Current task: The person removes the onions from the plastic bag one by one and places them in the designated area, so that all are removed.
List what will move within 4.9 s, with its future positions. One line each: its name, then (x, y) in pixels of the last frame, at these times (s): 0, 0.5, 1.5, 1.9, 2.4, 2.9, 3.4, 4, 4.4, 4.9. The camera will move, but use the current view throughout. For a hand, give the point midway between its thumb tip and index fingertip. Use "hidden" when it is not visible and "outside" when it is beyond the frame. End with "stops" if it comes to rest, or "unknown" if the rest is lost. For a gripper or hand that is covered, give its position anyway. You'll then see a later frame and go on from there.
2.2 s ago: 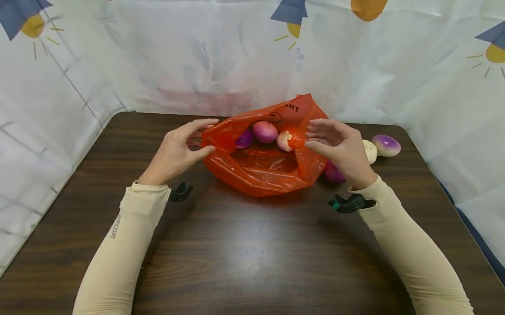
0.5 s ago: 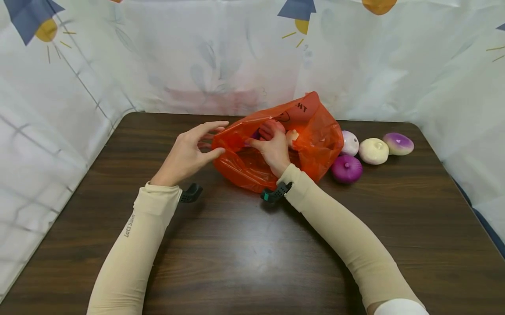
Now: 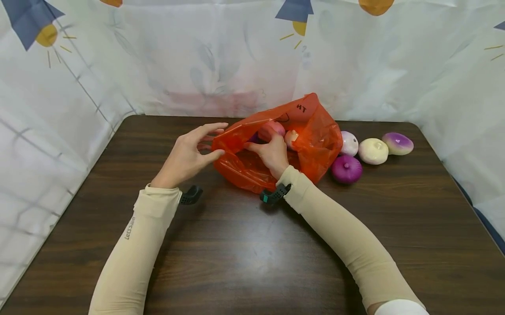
dark purple onion: (250, 137) (251, 138) (252, 139) (252, 141) (255, 146) (255, 151) (254, 152) (259, 149) (265, 150) (279, 151)
right hand: (240, 133) (237, 134) (242, 135) (245, 138) (252, 144) (252, 146) (251, 148) (258, 146) (265, 146) (281, 147)

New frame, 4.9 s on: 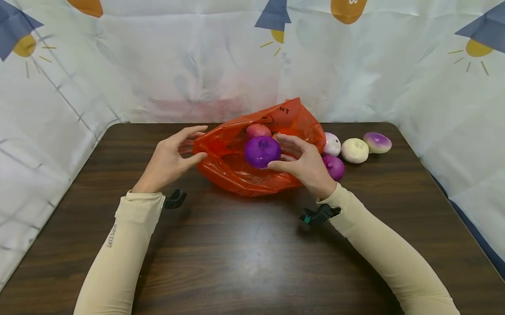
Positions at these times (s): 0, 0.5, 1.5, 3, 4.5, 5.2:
dark purple onion: (262, 152) (290, 148) (357, 132) (362, 163) (357, 173) (349, 176)
right hand: (265, 149) (295, 147) (365, 135) (369, 163) (366, 170) (370, 153)

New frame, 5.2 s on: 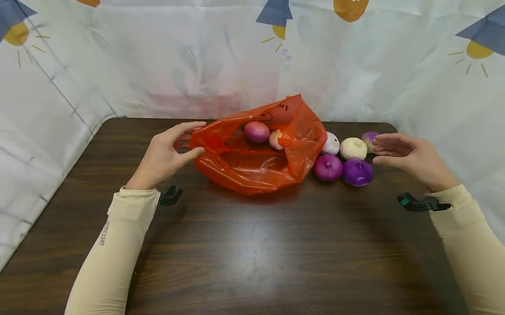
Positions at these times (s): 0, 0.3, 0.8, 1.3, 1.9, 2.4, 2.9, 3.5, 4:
right hand: (371, 150) (356, 140) (323, 130) (287, 127) (262, 125) (254, 125) (252, 125) (249, 124) (247, 130)

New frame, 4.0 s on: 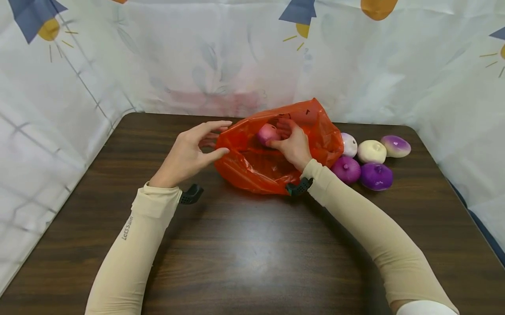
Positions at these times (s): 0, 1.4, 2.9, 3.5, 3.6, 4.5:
purple and white onion: (269, 135) (260, 136) (258, 154) (260, 155) (260, 154) (272, 151)
right hand: (265, 129) (257, 132) (253, 151) (255, 151) (256, 151) (265, 151)

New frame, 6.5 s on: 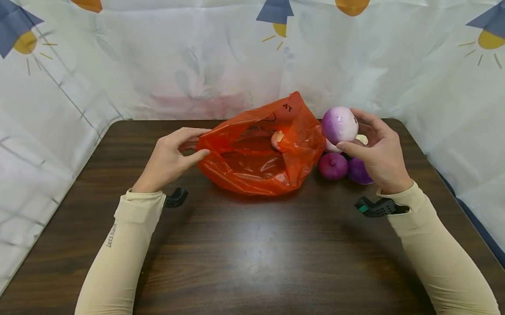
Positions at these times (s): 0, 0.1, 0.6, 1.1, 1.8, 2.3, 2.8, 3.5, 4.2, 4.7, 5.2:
purple and white onion: (339, 125) (346, 123) (368, 120) (381, 124) (387, 139) (390, 147) (389, 155) (389, 159) stops
right hand: (339, 127) (345, 126) (367, 121) (381, 125) (387, 143) (389, 148) (386, 155) (385, 157) (391, 155) (396, 151) (392, 146)

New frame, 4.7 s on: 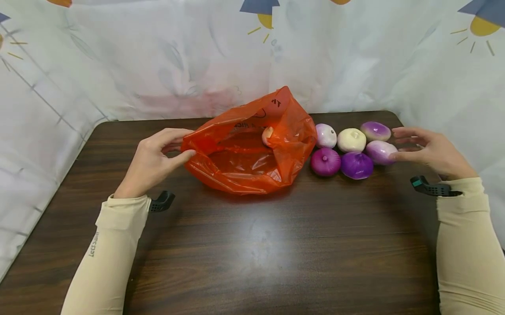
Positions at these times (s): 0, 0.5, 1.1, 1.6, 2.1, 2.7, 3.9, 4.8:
right hand: (389, 144) (384, 139) (350, 133) (317, 126) (275, 123) (261, 125) (262, 131) (262, 132)

